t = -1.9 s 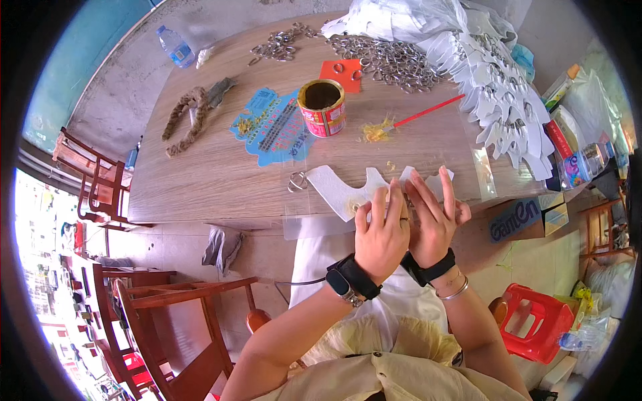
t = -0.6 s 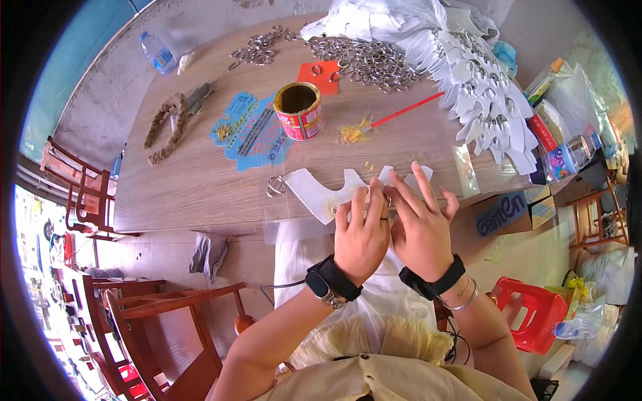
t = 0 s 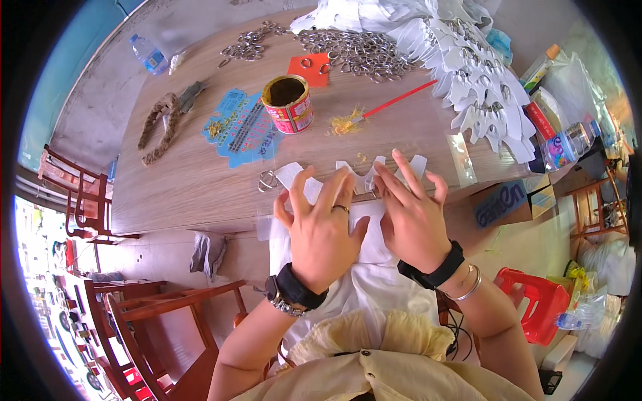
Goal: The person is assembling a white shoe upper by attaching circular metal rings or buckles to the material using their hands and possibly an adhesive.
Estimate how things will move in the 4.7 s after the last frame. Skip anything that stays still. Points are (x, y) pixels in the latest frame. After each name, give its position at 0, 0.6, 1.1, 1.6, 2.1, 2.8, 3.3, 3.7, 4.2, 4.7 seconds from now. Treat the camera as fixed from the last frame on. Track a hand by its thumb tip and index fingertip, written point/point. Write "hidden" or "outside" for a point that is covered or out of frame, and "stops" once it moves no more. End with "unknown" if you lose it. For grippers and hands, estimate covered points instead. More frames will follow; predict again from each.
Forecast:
white shoe upper: (359, 184) (352, 183) (347, 181) (348, 184) (348, 183) (347, 183) (350, 183) (349, 182) (359, 175) (342, 226)
left hand: (360, 224)/(354, 183) (368, 221)/(365, 190) (375, 223)/(371, 204) (376, 221)/(370, 189) (379, 223)/(371, 187) (377, 222)/(371, 185) (378, 221)/(371, 187) (374, 218)/(369, 184) (375, 238)/(371, 188) (357, 263)/(364, 255)
right hand: (393, 211)/(382, 185) (388, 218)/(380, 184) (384, 214)/(376, 184) (391, 218)/(387, 168) (396, 226)/(392, 187) (416, 218)/(399, 177) (395, 217)/(390, 183) (421, 200)/(424, 149) (402, 187)/(408, 176) (373, 267)/(386, 250)

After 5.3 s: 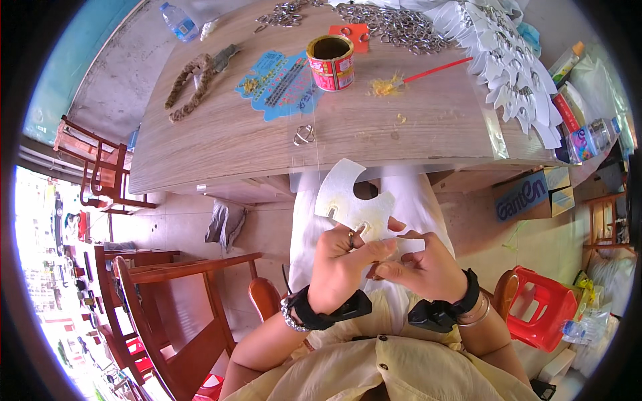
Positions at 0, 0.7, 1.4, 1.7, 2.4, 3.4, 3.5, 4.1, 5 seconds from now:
white shoe upper: (373, 216) (392, 238) (359, 243) (364, 238) (383, 247) (388, 263) (390, 263) (340, 265) (406, 227)
left hand: (384, 246)/(393, 238) (401, 283)/(409, 270) (367, 275)/(382, 268) (368, 259)/(372, 265) (402, 308)/(395, 276) (408, 330)/(421, 278) (407, 329)/(423, 278) (375, 290)/(390, 276) (325, 263)/(357, 223)
right hand: (375, 273)/(376, 251) (374, 293)/(375, 277) (358, 310)/(360, 272) (365, 289)/(357, 279) (378, 290)/(373, 285) (372, 317)/(375, 287) (373, 318)/(375, 287) (461, 266)/(418, 255) (456, 209)/(455, 188)

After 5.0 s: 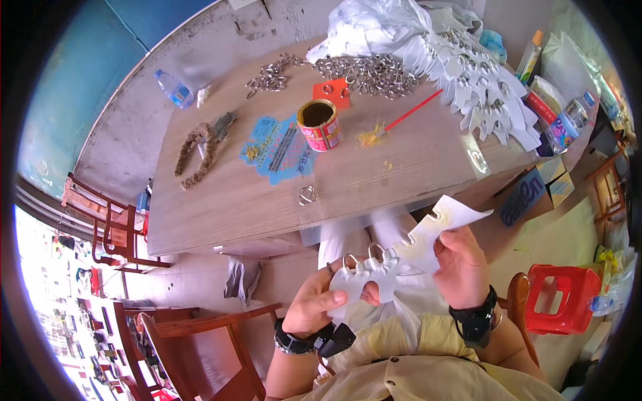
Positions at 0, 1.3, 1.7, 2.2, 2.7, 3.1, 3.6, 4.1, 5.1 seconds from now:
white shoe upper: (403, 259) (334, 257) (354, 272) (362, 282) (352, 271) (272, 253) (257, 256) (270, 260) (295, 269)
oval metal ring: (308, 194) (308, 194) (308, 194) (308, 194) (308, 194) (308, 194) (313, 185) (333, 172) (310, 282)
left hand: (339, 299)/(363, 263) (357, 278)/(364, 275) (380, 298)/(385, 294) (385, 310)/(389, 308) (385, 298)/(381, 298) (284, 276)/(277, 250) (267, 279)/(262, 259) (282, 283)/(276, 259) (321, 292)/(294, 286)
right hand: (444, 235)/(441, 217) (427, 231)/(418, 205) (374, 283)/(370, 278) (377, 287)/(366, 285) (368, 280)/(368, 278) (341, 177)/(330, 186) (315, 195)/(310, 179) (331, 185)/(333, 163) (322, 282)/(324, 264)

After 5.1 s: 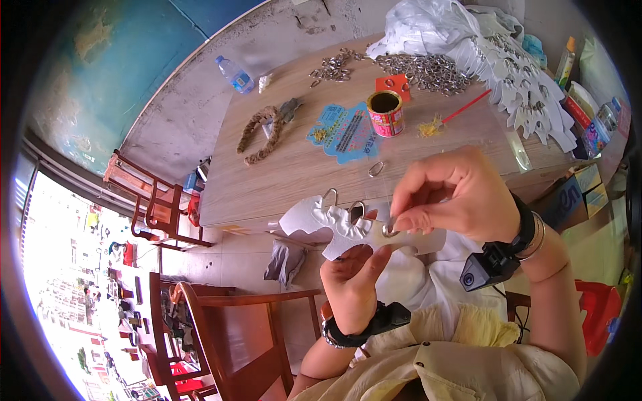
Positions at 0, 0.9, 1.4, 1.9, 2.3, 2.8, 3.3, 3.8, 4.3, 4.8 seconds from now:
white shoe upper: (365, 231) (370, 238) (373, 238) (373, 238) (374, 238) (374, 236) (374, 240) (373, 241) (378, 244) (393, 247)
oval metal ring: (391, 228) (397, 235) (398, 234) (397, 231) (397, 234) (399, 230) (397, 238) (396, 242) (401, 238) (420, 245)
left hand: (386, 254)/(363, 245) (393, 261)/(373, 244) (392, 264)/(375, 245) (392, 261)/(374, 242) (389, 265)/(370, 236) (394, 271)/(374, 237) (393, 258)/(373, 232) (391, 259)/(375, 229) (395, 262)/(376, 229) (413, 268)/(390, 228)
right hand: (400, 230)/(401, 216) (387, 228)/(395, 216) (388, 225)/(398, 214) (388, 221)/(399, 211) (392, 226)/(397, 213) (393, 226)/(396, 211) (396, 230)/(392, 217) (395, 233)/(389, 222) (397, 211)/(392, 217) (419, 243)/(398, 239)

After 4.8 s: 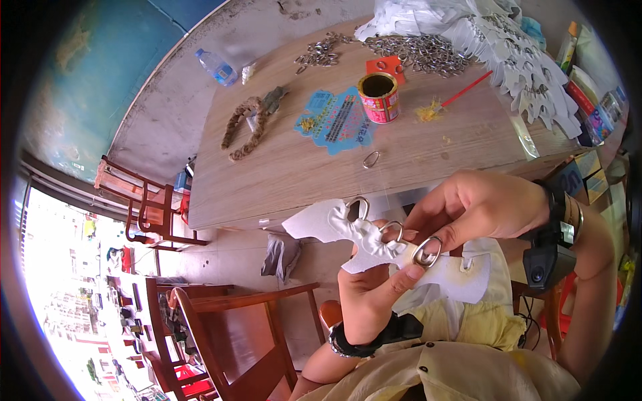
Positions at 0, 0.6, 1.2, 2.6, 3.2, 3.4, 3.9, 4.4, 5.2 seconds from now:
white shoe upper: (395, 253) (395, 254) (388, 244) (377, 237) (375, 234) (374, 237) (377, 243) (376, 240) (379, 254)
oval metal ring: (427, 252) (424, 257) (416, 241) (401, 226) (395, 223) (395, 225) (398, 225) (397, 227) (402, 239)
left hand: (419, 274)/(391, 231) (417, 277)/(395, 231) (406, 256)/(387, 223) (396, 246)/(374, 224) (391, 249)/(374, 220) (388, 250)/(371, 223) (396, 257)/(363, 222) (394, 251)/(369, 223) (398, 268)/(370, 242)
right hand: (426, 249)/(401, 242) (431, 253)/(414, 230) (436, 223)/(423, 210) (413, 239)/(415, 233) (408, 239)/(412, 232) (402, 241)/(410, 227) (399, 242)/(410, 231) (402, 240)/(412, 231) (401, 260)/(408, 255)

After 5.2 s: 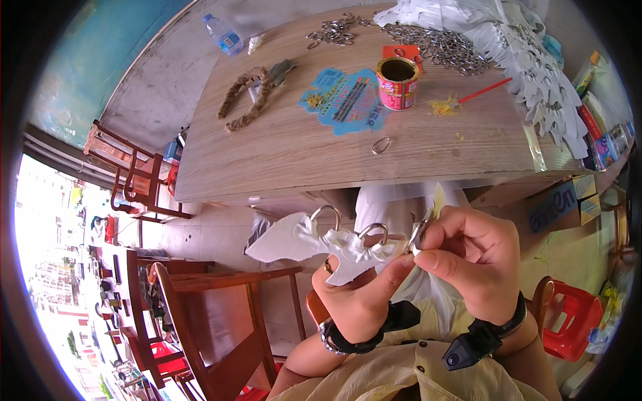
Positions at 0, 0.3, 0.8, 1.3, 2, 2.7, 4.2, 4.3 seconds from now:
white shoe upper: (391, 250) (392, 259) (391, 265) (370, 243) (442, 219) (418, 229) (416, 206) (417, 206)
oval metal ring: (418, 236) (420, 240) (411, 231) (384, 209) (430, 202) (426, 219) (411, 223) (411, 222)
left hand: (409, 266)/(382, 234) (408, 265)/(390, 252) (396, 258)/(386, 249) (395, 232)/(367, 213) (408, 331)/(432, 237) (404, 279)/(402, 224) (406, 244)/(405, 228) (406, 244)/(406, 227)
right hand: (418, 259)/(424, 253) (421, 270)/(424, 258) (404, 260)/(412, 250) (382, 288)/(379, 227) (463, 257)/(443, 220) (451, 248)/(421, 233) (426, 236)/(429, 220) (427, 235)/(430, 220)

